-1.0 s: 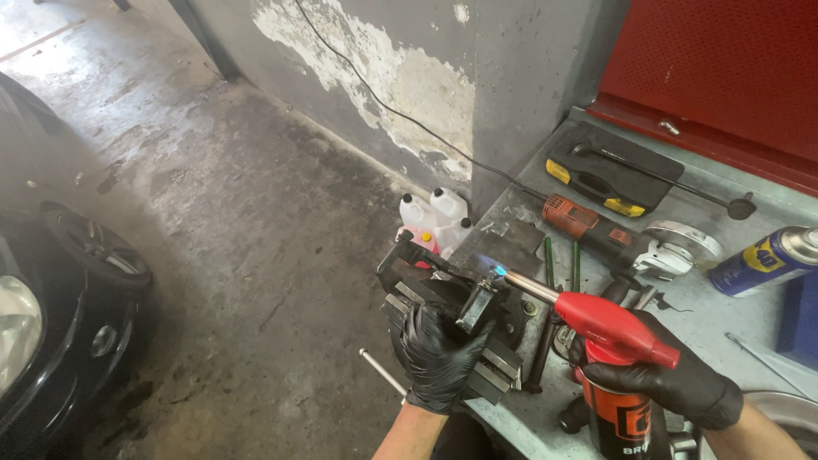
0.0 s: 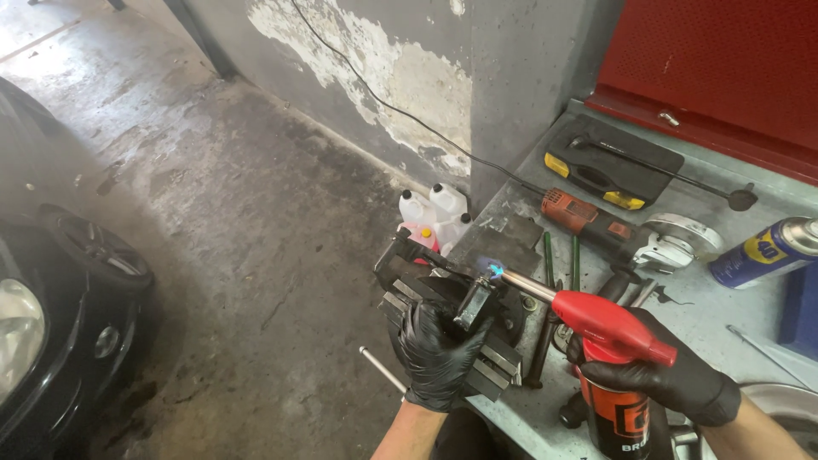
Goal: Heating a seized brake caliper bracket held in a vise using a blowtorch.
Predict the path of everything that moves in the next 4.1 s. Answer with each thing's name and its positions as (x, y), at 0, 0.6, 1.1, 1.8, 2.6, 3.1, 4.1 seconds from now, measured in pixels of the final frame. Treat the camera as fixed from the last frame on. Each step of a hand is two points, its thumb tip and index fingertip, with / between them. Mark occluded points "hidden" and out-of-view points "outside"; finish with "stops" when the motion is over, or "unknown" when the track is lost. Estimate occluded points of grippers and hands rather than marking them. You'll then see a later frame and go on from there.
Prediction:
red blowtorch with gas canister: (608, 350) (606, 352) (607, 349) (613, 367) (598, 375) stops
right hand: (587, 372)/(575, 328) (583, 375)/(573, 332) (586, 370)/(575, 328) (592, 391)/(573, 338) (577, 409)/(560, 362) (573, 405)/(554, 363) (573, 405)/(552, 356)

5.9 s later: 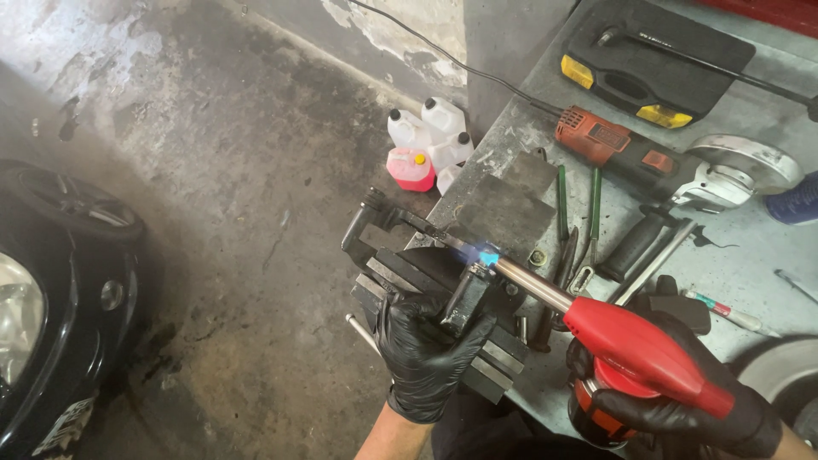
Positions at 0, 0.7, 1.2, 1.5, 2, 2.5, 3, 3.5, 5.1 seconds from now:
red blowtorch with gas canister: (624, 363) (626, 365) (635, 360) (637, 360) (630, 363) (654, 337) (653, 338) (651, 340) (641, 352)
right hand: (793, 380)/(762, 311) (600, 401)/(586, 329) (605, 398)/(588, 334) (604, 398)/(590, 335) (728, 383)/(680, 311) (651, 369)/(587, 306) (651, 369)/(587, 306) (649, 367)/(593, 311) (636, 383)/(581, 317)

